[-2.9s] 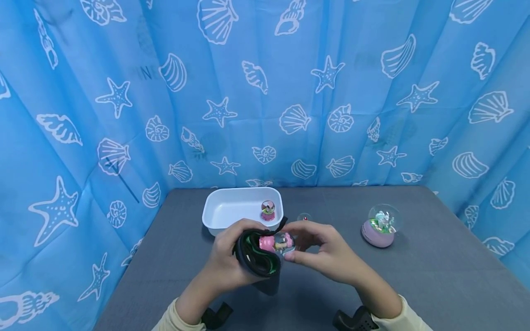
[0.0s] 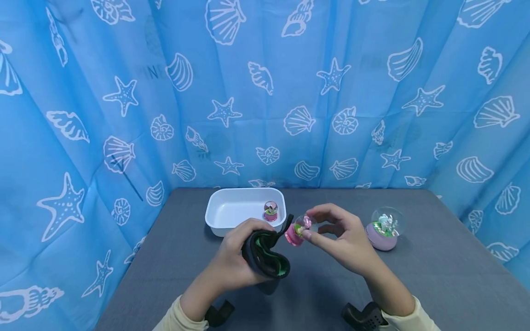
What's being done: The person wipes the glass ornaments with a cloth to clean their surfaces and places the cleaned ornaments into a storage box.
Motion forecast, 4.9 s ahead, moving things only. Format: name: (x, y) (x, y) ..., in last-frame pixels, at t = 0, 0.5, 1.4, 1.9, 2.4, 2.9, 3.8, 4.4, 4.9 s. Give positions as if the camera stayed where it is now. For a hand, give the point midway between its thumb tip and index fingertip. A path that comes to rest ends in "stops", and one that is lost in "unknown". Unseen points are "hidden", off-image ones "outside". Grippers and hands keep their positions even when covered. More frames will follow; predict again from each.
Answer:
black and green cleaning cloth: (266, 257) (261, 254) (252, 247) stops
small snow globe with pink base: (298, 231) (300, 227) (286, 215) (274, 208) (274, 209) (274, 213) stops
left hand: (282, 250) (277, 246) (267, 239) (266, 237) stops
right hand: (312, 224) (310, 221) (293, 210) (280, 203) (276, 206) (274, 214) stops

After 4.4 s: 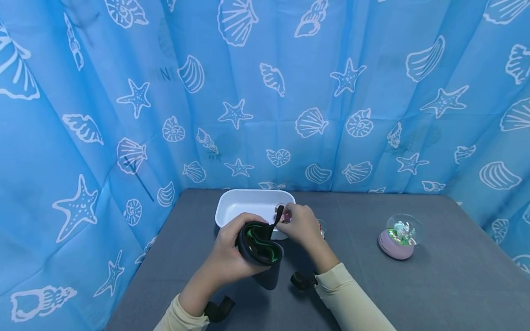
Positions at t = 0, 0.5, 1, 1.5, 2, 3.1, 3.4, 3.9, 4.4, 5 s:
right hand: (286, 222) (286, 220) (292, 207) (303, 205) (313, 209) (328, 224) (327, 225) (325, 229) (322, 233) (321, 236)

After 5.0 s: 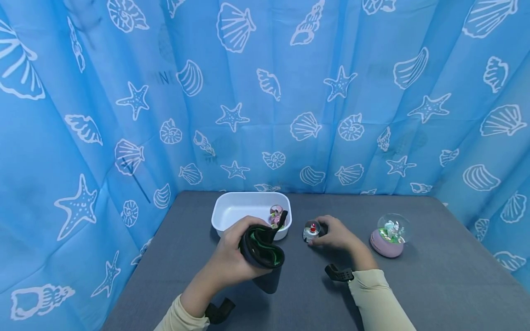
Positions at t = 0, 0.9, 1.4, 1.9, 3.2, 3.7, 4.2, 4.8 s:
small Santa snow globe with white base: (312, 233) (311, 231) (316, 215) (302, 223) (276, 237) stops
right hand: (315, 236) (316, 236) (324, 220) (313, 225) (289, 236) stops

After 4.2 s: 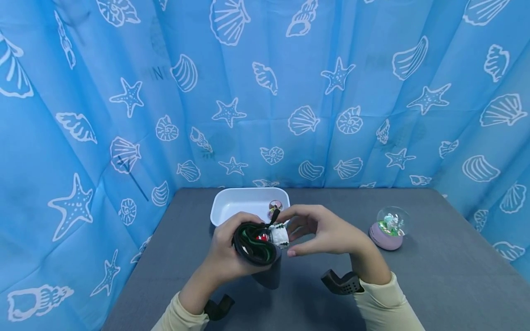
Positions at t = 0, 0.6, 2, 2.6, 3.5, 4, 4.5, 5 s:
right hand: (288, 236) (288, 235) (287, 228) (288, 238) (283, 236) (282, 227) (284, 229) (288, 234)

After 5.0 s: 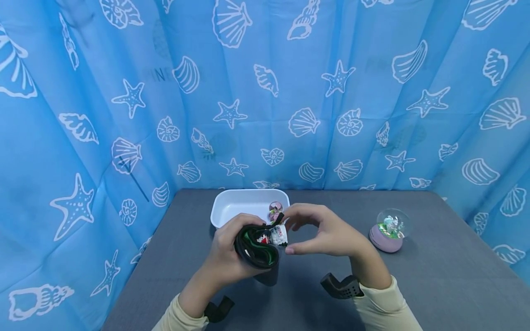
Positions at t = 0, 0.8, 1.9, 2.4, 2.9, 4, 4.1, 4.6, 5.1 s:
small Santa snow globe with white base: (272, 236) (272, 235) (272, 237) (271, 237) (271, 235) (273, 239) (272, 238) (274, 238) (284, 236)
right hand: (288, 235) (286, 230) (285, 228) (285, 240) (284, 236) (281, 224) (281, 230) (287, 240) (295, 236)

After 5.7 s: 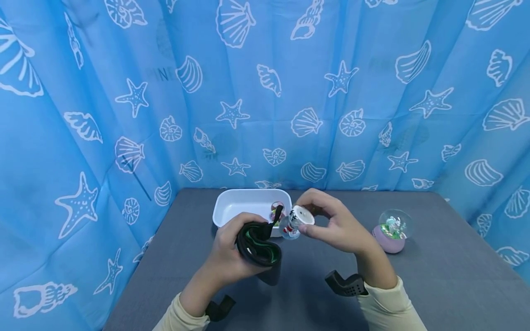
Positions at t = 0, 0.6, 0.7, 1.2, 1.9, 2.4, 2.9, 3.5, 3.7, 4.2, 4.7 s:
small Santa snow globe with white base: (296, 222) (297, 212) (297, 211) (297, 210) (295, 215) (299, 223) (287, 227) (287, 231) (289, 235) (281, 232) (274, 235)
right hand: (302, 220) (300, 213) (300, 212) (298, 204) (293, 209) (295, 225) (291, 230) (292, 234) (292, 238) (287, 234) (287, 232)

